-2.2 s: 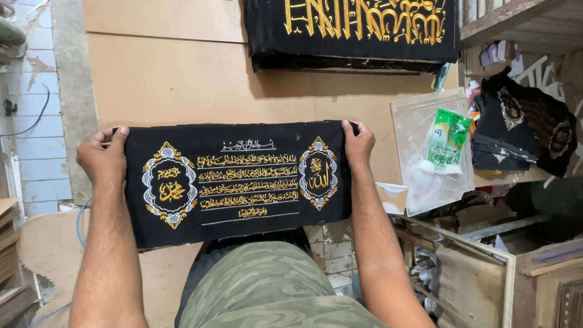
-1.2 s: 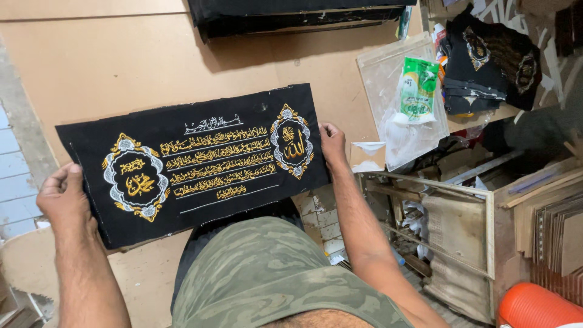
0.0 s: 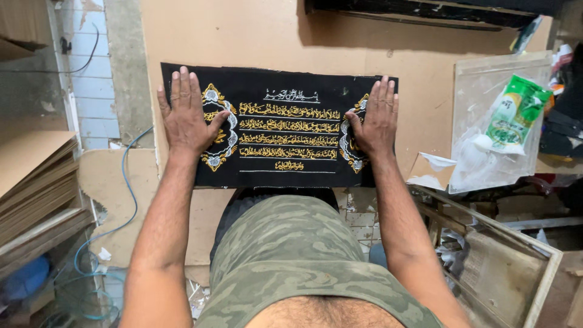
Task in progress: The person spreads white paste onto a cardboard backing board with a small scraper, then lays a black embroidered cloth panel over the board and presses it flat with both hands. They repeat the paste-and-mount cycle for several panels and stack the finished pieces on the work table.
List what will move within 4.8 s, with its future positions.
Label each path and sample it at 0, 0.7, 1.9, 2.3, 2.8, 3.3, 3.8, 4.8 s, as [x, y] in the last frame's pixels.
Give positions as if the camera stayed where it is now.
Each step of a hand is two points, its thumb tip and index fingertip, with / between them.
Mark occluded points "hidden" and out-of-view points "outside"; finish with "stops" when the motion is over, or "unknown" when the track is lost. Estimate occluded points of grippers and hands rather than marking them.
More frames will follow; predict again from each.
black embroidered cloth panel: [282, 129] [305, 120] [314, 125] [315, 119] [310, 127] [309, 125] [299, 120] [295, 119]
left hand: [229, 108]/[190, 71] [255, 102]/[219, 66] [265, 135]/[228, 103] [263, 134]/[228, 101] [259, 142]/[227, 106] [254, 139]/[221, 103] [247, 99]/[215, 58] [236, 99]/[204, 57]
right hand: [349, 108]/[381, 78] [365, 104]/[397, 76] [385, 143]/[416, 123] [382, 143]/[414, 119] [362, 142]/[400, 122] [394, 140]/[434, 122] [360, 98]/[395, 70] [221, 133]/[230, 77]

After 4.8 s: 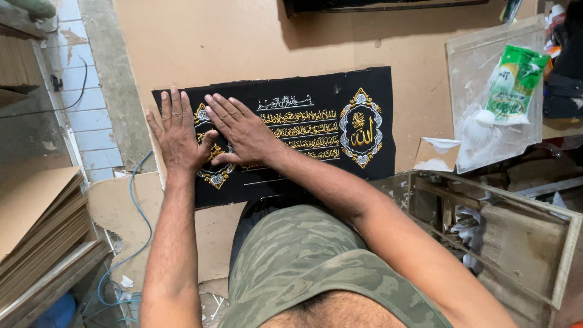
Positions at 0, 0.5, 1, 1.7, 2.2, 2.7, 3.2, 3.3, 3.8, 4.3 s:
black embroidered cloth panel: [282, 136] [299, 138] [320, 141] [340, 146] [322, 147] [296, 148] [257, 161] [243, 174] [193, 189] [188, 189]
left hand: [220, 128]/[181, 92] [244, 122]/[202, 90] [266, 128]/[222, 99] [414, 186]/[410, 146] [393, 192]/[396, 151] [343, 158]/[307, 133] [213, 193]/[164, 184] [206, 197]/[157, 186] [131, 208]/[143, 212] [134, 206]/[145, 210]
right hand: [210, 164]/[210, 106] [361, 96]/[403, 65] [402, 175]/[437, 150] [405, 110]/[436, 68] [413, 185]/[444, 148] [367, 171]/[387, 135] [318, 165]/[342, 136] [268, 177]/[281, 142] [144, 189]/[134, 155] [139, 202]/[127, 166]

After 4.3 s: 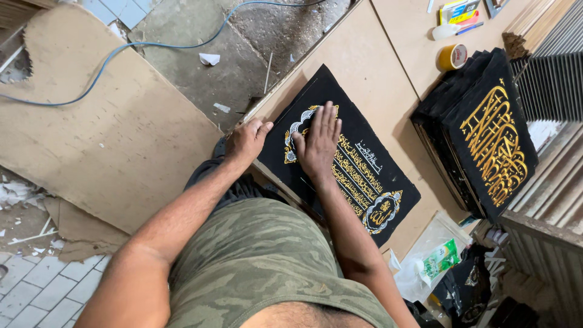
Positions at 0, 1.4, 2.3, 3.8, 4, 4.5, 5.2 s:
black embroidered cloth panel: [337, 159] [356, 186] [354, 220] [507, 164] [505, 172] [493, 177] [493, 177]
small cardboard paste scraper: [392, 261] [392, 261] [392, 261] outside outside [429, 280] [397, 268]
left hand: [272, 123]/[261, 129] [334, 185]/[345, 162] [350, 266]/[331, 258] [516, 202]/[507, 200] [516, 207]/[508, 206] [436, 249]/[430, 243] [396, 227]/[392, 223]
right hand: [294, 129]/[322, 105] [413, 211]/[444, 216] [409, 313]/[398, 311] outside outside [461, 322]/[472, 319] [431, 305]/[431, 299]

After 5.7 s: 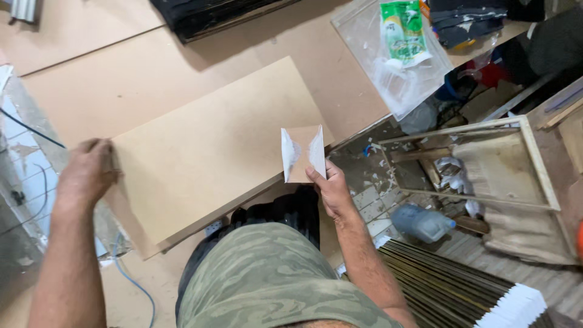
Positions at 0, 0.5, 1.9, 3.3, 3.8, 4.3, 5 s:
small cardboard paste scraper: [303, 154] [164, 252] [157, 243] [234, 235] [203, 217] [246, 251] [339, 151]
tan cardboard backing board: [219, 150] [211, 145] [202, 150] [167, 149] [166, 148] [180, 152] [227, 151]
left hand: [123, 173]/[110, 137] [95, 181]/[82, 148] [101, 194]/[75, 168] [137, 221]/[132, 187] [136, 223]/[131, 188] [158, 230]/[149, 199] [178, 233]/[146, 208]
right hand: [311, 168]/[308, 159] [192, 253]/[173, 246] [174, 251]/[171, 241] [234, 257]/[236, 248] [203, 229]/[208, 224] [256, 264]/[257, 251] [350, 158]/[345, 151]

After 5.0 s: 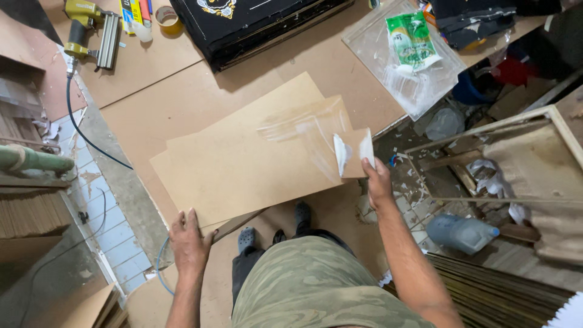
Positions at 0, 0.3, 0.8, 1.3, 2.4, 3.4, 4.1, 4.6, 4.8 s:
small cardboard paste scraper: [353, 153] [333, 124] [335, 128] [348, 137] [344, 134] [227, 213] [165, 221] [203, 161] [148, 262]
tan cardboard backing board: [255, 162] [252, 151] [255, 150] [253, 151] [252, 152] [238, 157] [224, 159] [216, 165] [216, 164]
left hand: [216, 233]/[191, 211] [218, 231]/[184, 220] [220, 228]/[192, 216] [218, 230]/[190, 218] [217, 231]/[189, 220] [191, 227]/[179, 237] [157, 200]/[154, 202] [152, 201]/[151, 202] [152, 201]/[151, 202]
right hand: [364, 158]/[359, 154] [343, 122]/[338, 126] [349, 128]/[342, 127] [360, 142]/[352, 135] [357, 137]/[350, 132] [240, 221]/[231, 215] [190, 234]/[168, 226] [204, 168]/[209, 167] [170, 267]/[156, 261]

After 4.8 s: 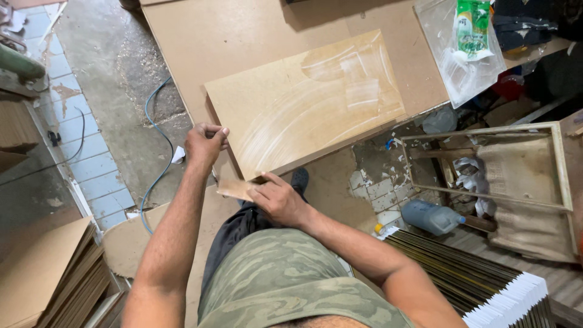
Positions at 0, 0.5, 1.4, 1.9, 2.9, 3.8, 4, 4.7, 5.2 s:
small cardboard paste scraper: [237, 190] [338, 148] [462, 117] [442, 130] [346, 156] [397, 157] [425, 146] [419, 102] [421, 104]
tan cardboard backing board: [305, 102] [313, 105] [301, 104] [319, 79] [302, 84] [320, 105] [334, 123] [336, 96] [335, 101]
left hand: [227, 128]/[223, 129] [236, 121]/[227, 125] [318, 186]/[315, 186] [352, 169]/[345, 172] [303, 158]/[291, 136] [347, 196]/[340, 161] [316, 182]/[281, 146] [279, 172]/[259, 155] [279, 172]/[260, 157]
right hand: [258, 199]/[248, 190] [345, 159]/[342, 162] [469, 126]/[460, 125] [446, 142]/[442, 137] [363, 166]/[355, 159] [406, 168]/[401, 161] [432, 158]/[426, 152] [430, 106]/[423, 105] [430, 109]/[426, 108]

